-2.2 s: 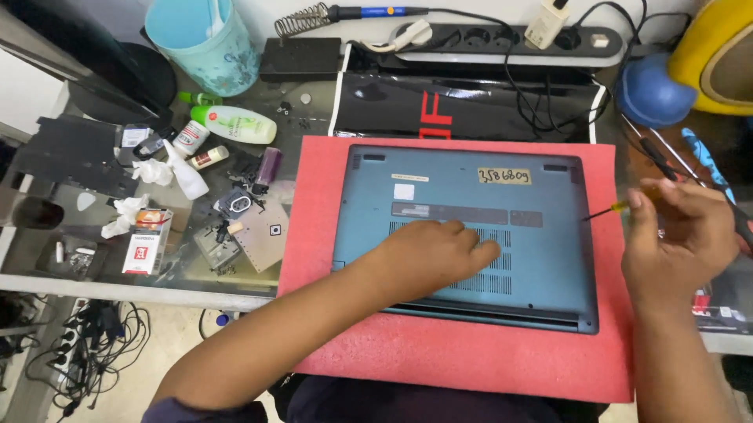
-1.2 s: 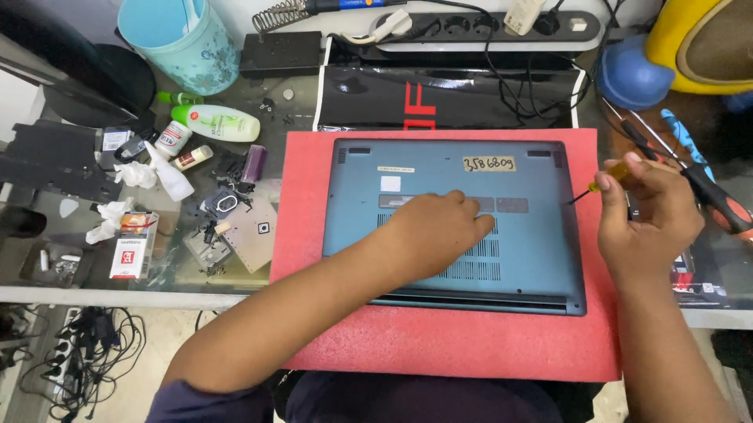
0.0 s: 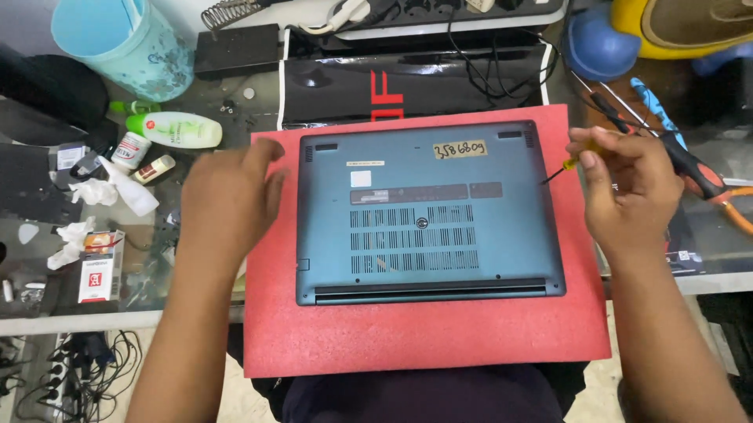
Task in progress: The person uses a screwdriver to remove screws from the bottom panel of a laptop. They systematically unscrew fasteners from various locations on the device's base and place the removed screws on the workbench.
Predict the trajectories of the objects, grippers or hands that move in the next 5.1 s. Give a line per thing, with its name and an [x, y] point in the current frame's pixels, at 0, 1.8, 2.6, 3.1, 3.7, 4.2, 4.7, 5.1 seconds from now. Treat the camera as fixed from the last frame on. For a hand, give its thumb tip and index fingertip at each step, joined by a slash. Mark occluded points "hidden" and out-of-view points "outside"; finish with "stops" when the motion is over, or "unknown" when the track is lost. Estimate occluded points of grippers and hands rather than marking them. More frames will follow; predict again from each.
right hand: [589, 152]/[601, 144] [573, 154]/[600, 157] [568, 153]/[603, 129] [566, 155]/[599, 126] [574, 156]/[610, 126] [570, 157]/[607, 126] [570, 159]/[596, 153] [581, 163]/[608, 147]

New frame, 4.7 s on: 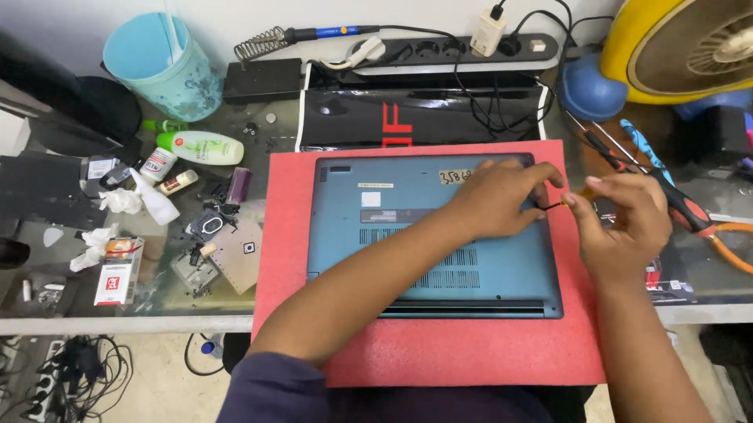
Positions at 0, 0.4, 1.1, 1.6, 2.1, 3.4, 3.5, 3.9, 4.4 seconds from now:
small yellow-handled screwdriver: [580, 195] [575, 190] [617, 204] [646, 242] [645, 250] [596, 198] [594, 198] [584, 193] [579, 198]
left hand: [542, 216]/[558, 189] [545, 209]/[562, 186] [531, 211]/[538, 207] [538, 209]/[540, 208] [542, 205]/[543, 205] [541, 219]/[551, 208] stops
right hand: [569, 188]/[593, 183] [579, 191]/[603, 177] [635, 204]/[666, 197] [668, 241]/[698, 237] [664, 250]/[697, 247] [600, 197]/[627, 191] [598, 197]/[625, 191] [573, 190]/[595, 170] [577, 192]/[598, 177]

